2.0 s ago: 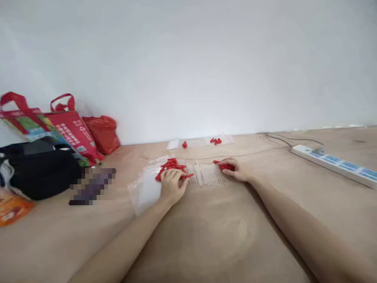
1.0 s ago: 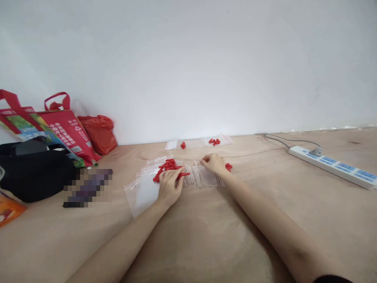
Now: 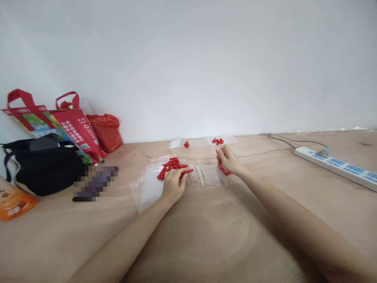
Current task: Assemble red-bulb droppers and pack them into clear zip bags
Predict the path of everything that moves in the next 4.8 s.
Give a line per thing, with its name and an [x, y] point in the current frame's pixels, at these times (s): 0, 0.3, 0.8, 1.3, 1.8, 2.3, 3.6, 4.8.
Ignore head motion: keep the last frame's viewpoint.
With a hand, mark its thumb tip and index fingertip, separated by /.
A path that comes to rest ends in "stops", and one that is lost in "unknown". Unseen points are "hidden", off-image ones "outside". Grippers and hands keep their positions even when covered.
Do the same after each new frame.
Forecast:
red rubber bulb: [188, 171] [194, 171] [197, 177] [196, 180] [196, 180] [196, 183] [198, 185] [238, 160]
clear glass dropper tube: [220, 160] [212, 168] [206, 175] [206, 179] [206, 180] [205, 183] [207, 185] [239, 170]
left hand: [186, 175]/[188, 172] [190, 174]/[195, 169] [198, 179]/[198, 177] [200, 182]/[200, 180] [200, 182]/[200, 183] [202, 185]/[200, 185] [203, 187]/[202, 188] [195, 181]/[196, 179]
right hand: [217, 150]/[217, 155] [217, 172]/[211, 171] [212, 179]/[205, 174] [210, 180]/[204, 177] [211, 182]/[207, 183] [211, 184]/[208, 186] [210, 185]/[208, 187] [239, 166]/[239, 166]

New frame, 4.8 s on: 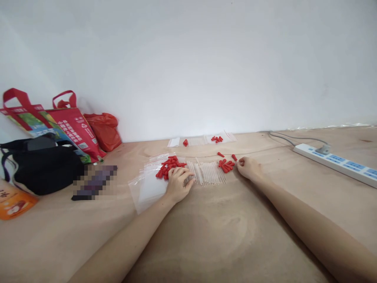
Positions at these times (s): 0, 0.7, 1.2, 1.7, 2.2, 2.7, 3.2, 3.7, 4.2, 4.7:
red rubber bulb: hidden [226, 165] [234, 157] [209, 177] [209, 179] [210, 181] [209, 185] [208, 186] [217, 171] [240, 151]
clear glass dropper tube: hidden hidden [197, 157] [198, 180] [199, 180] [200, 182] [200, 186] [200, 186] [204, 177] [247, 164]
left hand: [194, 179]/[195, 177] [199, 158]/[193, 158] [197, 147]/[195, 150] [193, 183]/[196, 182] [194, 183]/[198, 182] [195, 183]/[201, 182] [195, 186]/[202, 186] [197, 187]/[203, 188] [197, 182]/[199, 182] [196, 182]/[198, 181]
right hand: [238, 164]/[238, 164] [226, 164]/[228, 166] [234, 155]/[233, 155] [210, 180]/[205, 178] [209, 181]/[204, 179] [210, 184]/[206, 182] [208, 190]/[204, 188] [207, 189]/[203, 188] [212, 175]/[213, 171] [239, 154]/[237, 151]

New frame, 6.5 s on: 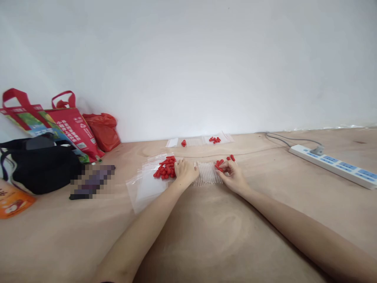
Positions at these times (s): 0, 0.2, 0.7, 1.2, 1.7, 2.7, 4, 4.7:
red rubber bulb: [219, 168] [217, 169] [209, 177] [206, 182] [207, 185] [211, 183] [231, 157] [232, 158]
clear glass dropper tube: [196, 167] [194, 167] [195, 181] [196, 182] [197, 185] [199, 184] [238, 168] hidden
left hand: [196, 166]/[192, 168] [195, 165]/[193, 168] [192, 182]/[194, 182] [194, 183]/[196, 184] [196, 185]/[199, 188] [194, 185]/[196, 187] [195, 187]/[196, 179] [193, 185]/[194, 179]
right hand: [218, 171]/[221, 170] [218, 172]/[219, 169] [210, 180]/[205, 178] [206, 185]/[202, 183] [206, 186]/[203, 187] [207, 186]/[207, 186] [230, 157]/[229, 155] [230, 165]/[229, 165]

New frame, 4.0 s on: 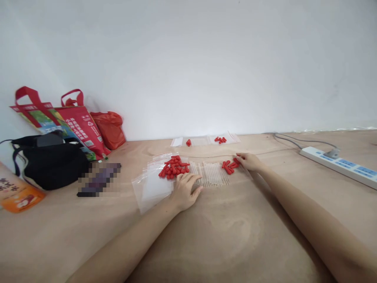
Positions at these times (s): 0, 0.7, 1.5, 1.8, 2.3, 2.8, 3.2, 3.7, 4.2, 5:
red rubber bulb: hidden [234, 164] [222, 172] [222, 174] [214, 181] [214, 183] [215, 186] [215, 189] [217, 183] [218, 190]
clear glass dropper tube: hidden hidden hidden [202, 168] [201, 178] [204, 183] [205, 186] [205, 188] [206, 184] [207, 190]
left hand: [201, 187]/[202, 179] [199, 186]/[200, 179] [202, 166]/[197, 166] [203, 164]/[199, 166] [196, 182]/[199, 182] [201, 184]/[203, 184] [201, 186]/[205, 186] [202, 187]/[206, 189] [204, 185]/[206, 186] [205, 189]/[206, 193]
right hand: [237, 158]/[235, 156] [236, 166]/[235, 166] [226, 176]/[219, 170] [224, 178]/[220, 175] [214, 184]/[209, 182] [213, 187]/[208, 184] [214, 188]/[209, 188] [214, 190]/[211, 191] [214, 186]/[213, 186] [212, 193]/[212, 193]

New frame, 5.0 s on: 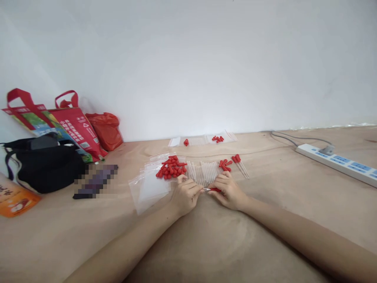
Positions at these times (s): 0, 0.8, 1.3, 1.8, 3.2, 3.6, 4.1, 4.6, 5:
red rubber bulb: [214, 189] [236, 144] [235, 158] hidden [229, 160] stops
clear glass dropper tube: [204, 189] [233, 162] [241, 169] hidden [238, 170] stops
red rubber bulb: hidden hidden hidden [227, 161] [211, 180] [212, 181] [213, 186] [212, 188] [210, 185]
clear glass dropper tube: hidden hidden hidden [194, 172] [200, 181] [201, 182] [203, 185] stops
left hand: [202, 188]/[203, 192] [201, 186]/[203, 176] [200, 187]/[202, 184] [199, 173]/[196, 173] [192, 182]/[198, 182] [192, 183]/[200, 182] [193, 186]/[203, 186] [196, 188]/[204, 189] [199, 187]/[205, 188]
right hand: [209, 193]/[209, 193] [234, 148]/[231, 141] [231, 157]/[232, 154] [232, 161]/[230, 161] [210, 185]/[208, 183] [211, 185]/[207, 184] [211, 188]/[208, 188] [209, 192]/[207, 190] [207, 189]/[205, 188]

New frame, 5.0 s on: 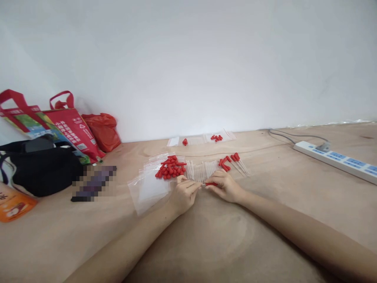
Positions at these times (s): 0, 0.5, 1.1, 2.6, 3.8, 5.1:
red rubber bulb: [210, 184] [240, 149] hidden hidden hidden hidden
clear glass dropper tube: [201, 185] [242, 164] hidden hidden hidden hidden
red rubber bulb: hidden hidden [228, 158] [213, 178] [212, 188] [240, 137]
clear glass dropper tube: hidden hidden hidden [201, 179] [203, 187] [231, 142]
left hand: [199, 187]/[205, 187] [199, 187]/[200, 177] [198, 187]/[199, 181] [192, 182]/[198, 180] [193, 190]/[206, 188] [196, 185]/[196, 173]
right hand: [207, 188]/[205, 187] [237, 143]/[234, 143] [228, 158]/[226, 156] [212, 182]/[210, 180] [210, 192]/[207, 191] [235, 141]/[234, 141]

